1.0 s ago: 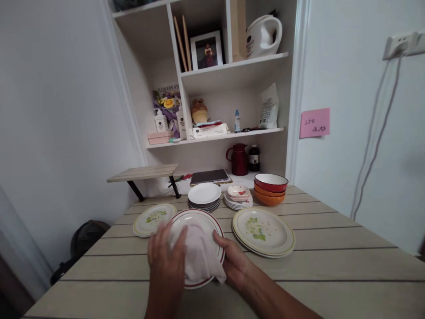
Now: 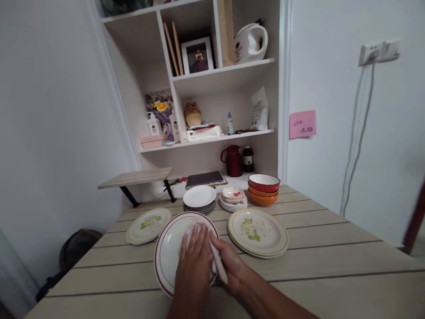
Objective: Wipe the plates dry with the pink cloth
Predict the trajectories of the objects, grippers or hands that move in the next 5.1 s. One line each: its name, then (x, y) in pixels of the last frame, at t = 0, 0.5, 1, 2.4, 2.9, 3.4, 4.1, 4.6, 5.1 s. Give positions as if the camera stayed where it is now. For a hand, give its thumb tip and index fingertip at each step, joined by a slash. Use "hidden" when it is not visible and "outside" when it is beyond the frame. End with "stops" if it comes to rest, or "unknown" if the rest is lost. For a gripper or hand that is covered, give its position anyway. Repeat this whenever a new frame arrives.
white plate with red rim: (187, 254) (188, 254) (194, 249) (195, 252) (192, 257) (192, 256) (201, 239) (201, 238) (193, 256)
pink cloth: (203, 252) (195, 257) (184, 248) (187, 251) (187, 233) (202, 254) (207, 239) (204, 251) (200, 227)
left hand: (198, 252)/(208, 228) (194, 262)/(199, 238) (184, 248)/(184, 228) (186, 251)/(189, 230) (189, 235)/(194, 214) (197, 260)/(204, 230) (207, 249)/(205, 227) (194, 265)/(206, 246) (198, 241)/(202, 223)
right hand: (206, 233)/(194, 239) (208, 232)/(194, 239) (211, 228)/(196, 231) (212, 228)/(198, 232) (209, 230)/(194, 235) (210, 231)/(197, 239) (218, 225)/(204, 227) (219, 221)/(204, 223) (210, 230)/(198, 231)

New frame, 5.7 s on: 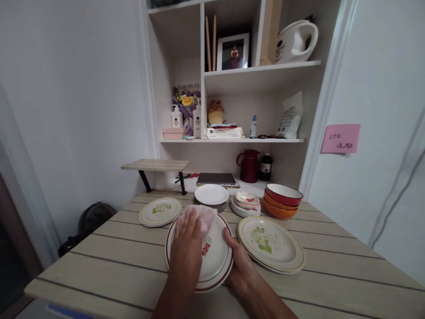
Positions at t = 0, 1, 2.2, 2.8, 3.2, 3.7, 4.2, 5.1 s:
white plate with red rim: (199, 250) (214, 233) (203, 250) (209, 240) (202, 247) (209, 236) stops
pink cloth: (197, 223) (218, 246) (193, 231) (198, 241) (210, 233) (190, 233) (218, 227) (200, 239)
left hand: (195, 234)/(202, 220) (211, 260)/(222, 248) (197, 240)/(201, 230) (198, 260)/(204, 244) (217, 247)/(218, 222) (198, 248)/(200, 226) (222, 242)/(227, 219) (213, 244)/(203, 224)
right hand: (221, 227)/(206, 227) (233, 221)/(218, 219) (220, 230)/(206, 231) (227, 225)/(211, 226) (225, 227)/(207, 228) (231, 222)/(215, 220) (233, 221)/(218, 219) (231, 221)/(215, 221)

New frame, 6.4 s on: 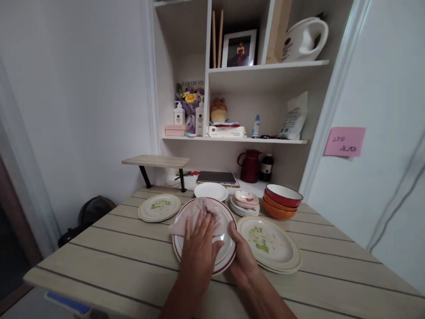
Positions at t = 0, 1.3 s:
pink cloth: (199, 222) (206, 234)
left hand: (221, 239)/(217, 219) (212, 251)/(207, 233)

